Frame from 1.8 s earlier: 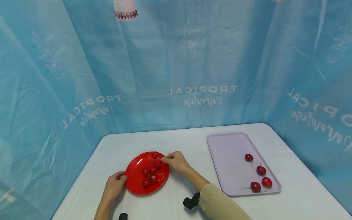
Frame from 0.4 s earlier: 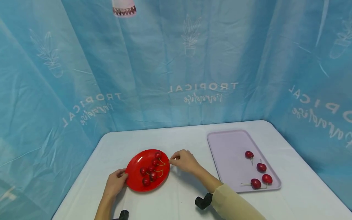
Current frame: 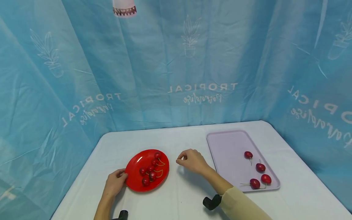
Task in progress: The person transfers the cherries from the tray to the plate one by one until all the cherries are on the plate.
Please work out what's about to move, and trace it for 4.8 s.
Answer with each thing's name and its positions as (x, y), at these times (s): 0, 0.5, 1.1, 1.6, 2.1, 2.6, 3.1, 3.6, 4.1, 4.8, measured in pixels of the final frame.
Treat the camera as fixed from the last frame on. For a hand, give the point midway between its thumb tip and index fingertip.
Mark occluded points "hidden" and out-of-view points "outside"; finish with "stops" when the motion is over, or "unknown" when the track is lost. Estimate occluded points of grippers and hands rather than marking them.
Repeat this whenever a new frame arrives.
red cherry with stem: (248, 155) (248, 155) (248, 155) (248, 155) (248, 155) (248, 155) (248, 155) (248, 155) (242, 151) (225, 153)
right hand: (178, 161) (192, 155) (212, 155) (230, 158) (246, 160) (252, 163) (254, 165) (257, 166) (251, 161) (234, 160)

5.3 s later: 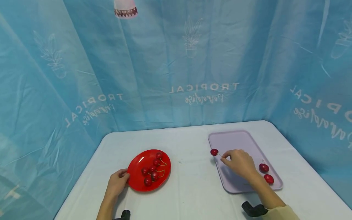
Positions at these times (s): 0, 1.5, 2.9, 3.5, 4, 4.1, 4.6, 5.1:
red cherry with stem: (214, 152) (178, 157) (153, 160) (150, 162) stops
right hand: (223, 160) (186, 162) (161, 165) (158, 170) (159, 169) (159, 169) (161, 168) (172, 162)

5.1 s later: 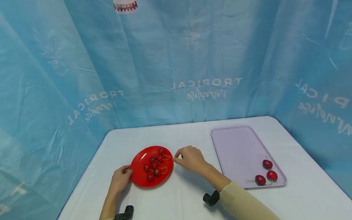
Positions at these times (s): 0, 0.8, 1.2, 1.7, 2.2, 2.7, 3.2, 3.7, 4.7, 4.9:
right hand: (175, 159) (194, 155) (202, 157) (210, 158) (225, 154) (238, 153) (250, 150) (261, 154) (268, 159) (269, 160)

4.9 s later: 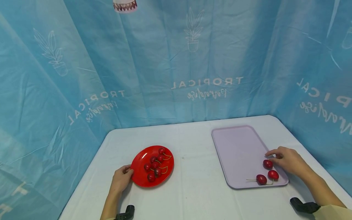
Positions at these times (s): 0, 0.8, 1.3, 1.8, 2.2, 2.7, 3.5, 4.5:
red cherry with stem: (268, 164) (256, 158) (251, 154) (240, 152) (231, 150) (219, 152) (204, 155) (187, 161)
right hand: (270, 160) (268, 160) (263, 156) (252, 153) (243, 151) (230, 153) (215, 156) (197, 160)

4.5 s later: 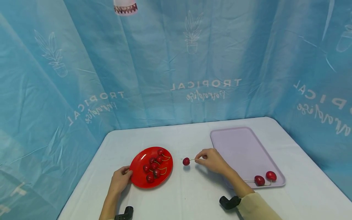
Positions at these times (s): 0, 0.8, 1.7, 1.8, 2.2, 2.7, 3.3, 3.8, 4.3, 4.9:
red cherry with stem: (186, 161) (171, 162) (162, 165) stops
right hand: (196, 161) (181, 162) (172, 164) (172, 165) (173, 164) (176, 165) (187, 168) (192, 169) (200, 170) (211, 170)

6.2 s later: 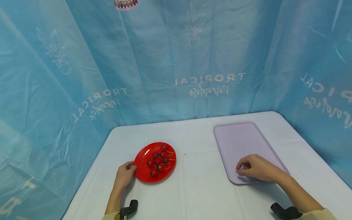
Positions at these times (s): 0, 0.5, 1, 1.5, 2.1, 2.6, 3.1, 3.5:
red cherry with stem: hidden hidden hidden (247, 168) (229, 163) (228, 160) (212, 157) (201, 157)
right hand: (239, 172) (246, 177) (245, 175) (239, 164) (242, 164) (239, 161) (224, 157) (212, 157)

